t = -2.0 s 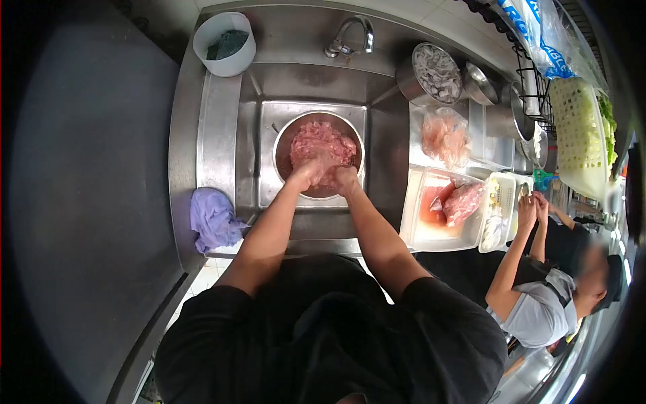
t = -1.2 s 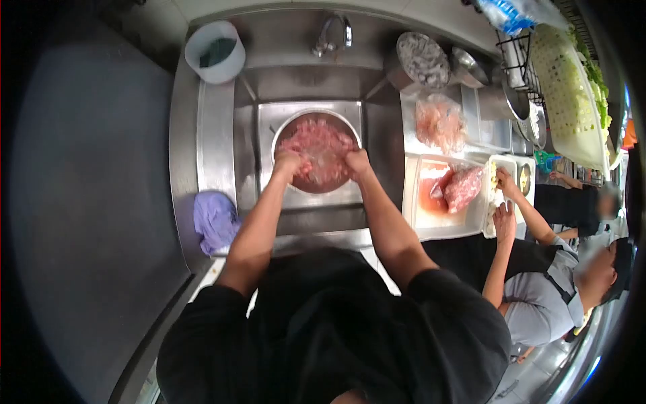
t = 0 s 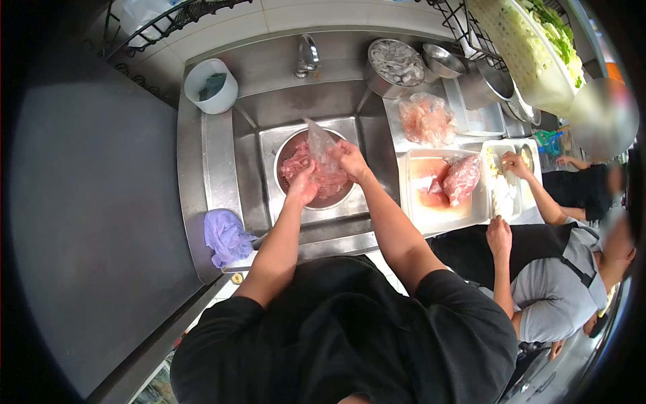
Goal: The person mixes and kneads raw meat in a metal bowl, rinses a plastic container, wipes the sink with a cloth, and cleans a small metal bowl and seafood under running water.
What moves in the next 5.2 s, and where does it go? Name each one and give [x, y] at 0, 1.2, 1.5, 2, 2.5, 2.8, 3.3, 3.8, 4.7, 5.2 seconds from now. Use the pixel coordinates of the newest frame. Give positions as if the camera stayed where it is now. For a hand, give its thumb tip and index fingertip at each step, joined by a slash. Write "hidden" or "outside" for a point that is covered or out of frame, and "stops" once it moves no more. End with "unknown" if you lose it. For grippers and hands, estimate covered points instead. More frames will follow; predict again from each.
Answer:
clear plastic meat bag: [323, 149] [443, 126] [443, 126] [443, 126] hidden hidden hidden hidden hidden hidden
clear plastic meat bag: [461, 180] [457, 187] [462, 169] [452, 177] [378, 173] [339, 195] [322, 208] [318, 200] [322, 169] [326, 177]
left hand: [310, 159]/[319, 158] [424, 144]/[416, 126] [422, 176]/[417, 164] [451, 184]/[452, 161] [375, 168]/[370, 167] [326, 182]/[326, 181] [314, 187]/[312, 188] [320, 177]/[308, 179] [299, 159]/[303, 159] [302, 167]/[314, 162]
right hand: [330, 150]/[331, 152] [471, 153]/[481, 151] [453, 183]/[478, 173] [484, 186]/[472, 178] [394, 158]/[375, 172] [350, 182]/[346, 179] [323, 199]/[327, 183] [326, 174]/[328, 173] [331, 164]/[326, 163] [321, 157]/[314, 158]

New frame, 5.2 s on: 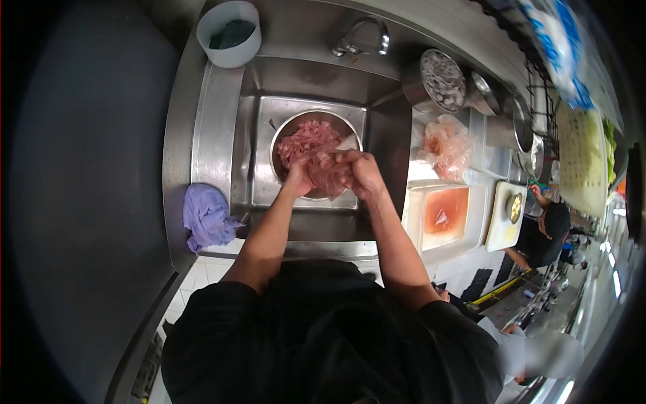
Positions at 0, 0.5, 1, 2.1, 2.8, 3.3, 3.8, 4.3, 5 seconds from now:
clear plastic meat bag: [329, 171] [331, 167] [326, 158] [327, 167] [339, 177] [338, 176] [357, 181] [347, 167] [351, 178]
left hand: [309, 155]/[322, 152] [322, 147]/[322, 160] [320, 142]/[332, 162] [344, 147]/[342, 155] [333, 218]/[331, 224] [340, 174]/[348, 171] [344, 179]/[354, 177] [348, 174]/[350, 162] [353, 176]/[353, 185]
right hand: [343, 159]/[335, 157] [334, 147]/[339, 152] [331, 138]/[334, 141] [345, 143]/[345, 145] [371, 175]/[367, 166] [367, 173]/[362, 173] [353, 155]/[355, 155] [348, 157]/[344, 152] [348, 151]/[346, 143]

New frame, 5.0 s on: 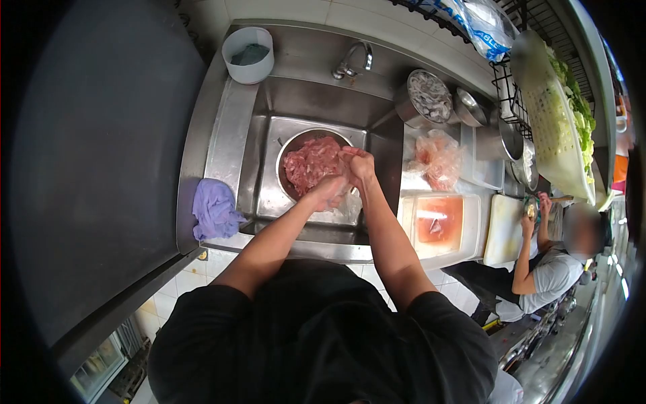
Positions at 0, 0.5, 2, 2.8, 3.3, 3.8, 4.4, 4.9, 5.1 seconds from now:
clear plastic meat bag: [348, 187] [372, 202] [449, 170] [449, 170] hidden hidden hidden hidden hidden
clear rectangular plastic container: [440, 225] [440, 225] [375, 186] [443, 217] [368, 183] [304, 170] [308, 157] [359, 148] [385, 150]
left hand: [348, 179]/[348, 187] [389, 172]/[400, 179] [319, 176]/[315, 167] [441, 229]/[466, 205] [340, 174]/[311, 142] [270, 181]/[249, 171] [273, 153]/[254, 152] [311, 158]/[315, 154] [342, 131]/[340, 136]
right hand: [343, 158]/[342, 150] [391, 191]/[395, 178] [446, 230]/[445, 223] [412, 240]/[410, 237] [394, 182]/[391, 179] [350, 90]/[343, 87] [356, 129]/[365, 129] [410, 159]/[416, 165] [420, 188]/[427, 195]

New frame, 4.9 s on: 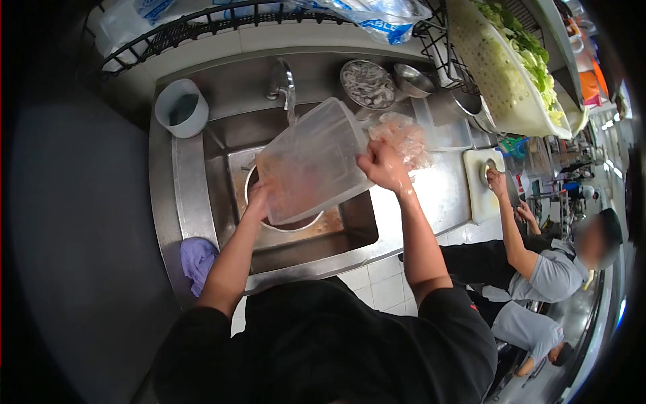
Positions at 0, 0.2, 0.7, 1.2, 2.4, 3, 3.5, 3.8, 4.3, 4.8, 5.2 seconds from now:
clear rectangular plastic container: [314, 162] [339, 153] [293, 139] [258, 139] [245, 142] [335, 146] [324, 170] [358, 183] [400, 213] [401, 302] [370, 347]
left hand: [272, 186]/[275, 181] [293, 149]/[294, 154] [237, 139]/[232, 139] [217, 138]/[207, 127] [202, 120]/[190, 114] [276, 146]/[278, 146] [339, 139]/[325, 130] [429, 180]/[423, 174] [453, 252]/[451, 243] [462, 358]/[478, 349] [383, 377]/[403, 370]
right hand: [360, 161]/[370, 163] [380, 185]/[390, 190] [349, 160]/[354, 164] [301, 158]/[301, 160] [294, 161]/[292, 161] [380, 163]/[384, 166] [334, 201]/[331, 206] [319, 205]/[315, 213] [330, 206]/[314, 210] [351, 267]/[338, 265] [353, 370]/[352, 366]

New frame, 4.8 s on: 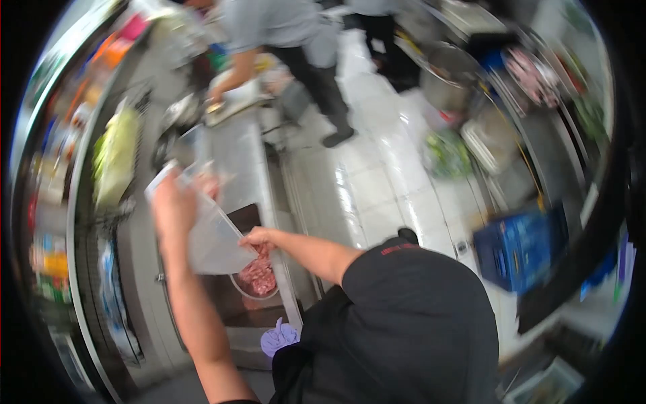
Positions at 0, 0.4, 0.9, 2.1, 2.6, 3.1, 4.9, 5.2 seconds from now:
large metal bowl of raw meat: [257, 276] [257, 276] [257, 276] [257, 276] [257, 276] [254, 265] [236, 190] [236, 196]
clear rectangular plastic container: [205, 227] [393, 180] [503, 176] hidden hidden hidden hidden hidden
empty metal bowl: hidden hidden hidden hidden hidden hidden [269, 265] [238, 271]
left hand: [188, 183]/[178, 173] [381, 181]/[369, 155] [396, 237]/[389, 232] [320, 249]/[318, 249] [202, 273]/[202, 272] [182, 261]/[190, 263] [278, 274]/[283, 279] [241, 283]/[240, 281]
right hand: [238, 243]/[247, 249] [436, 192]/[433, 193] [494, 199]/[492, 199] [393, 170]/[394, 171] [231, 231]/[234, 233] [233, 244]/[232, 237] [228, 166]/[229, 165] [228, 166]/[230, 165]

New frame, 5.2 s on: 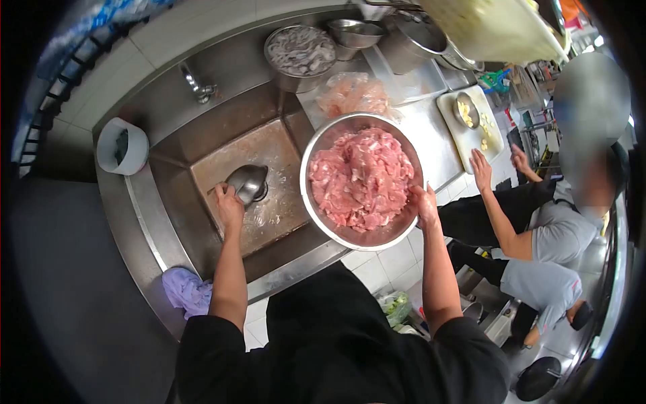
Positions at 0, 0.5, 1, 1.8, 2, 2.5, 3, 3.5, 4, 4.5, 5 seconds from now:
large metal bowl of raw meat: [362, 182] [359, 182] [397, 189] [404, 185] stops
empty metal bowl: [246, 186] [289, 185] [307, 193] hidden hidden hidden hidden hidden hidden hidden hidden
left hand: [232, 198]/[233, 194] [258, 207]/[252, 186] [284, 206]/[284, 197] [366, 193]/[362, 176] [361, 190]/[359, 173] [412, 202]/[418, 188] [401, 177]/[414, 159] [387, 154]/[393, 135] [431, 220]/[424, 200] [428, 201]/[415, 188] [423, 205]/[418, 191]
right hand: [413, 187]/[411, 182] [410, 207]/[405, 196] [441, 219]/[439, 205] [440, 196]/[436, 191] [437, 197]/[433, 192] [447, 203]/[445, 191] [420, 209]/[416, 188] [426, 211]/[431, 187] [426, 208]/[427, 193] [420, 200]/[419, 179] [412, 214]/[410, 187]

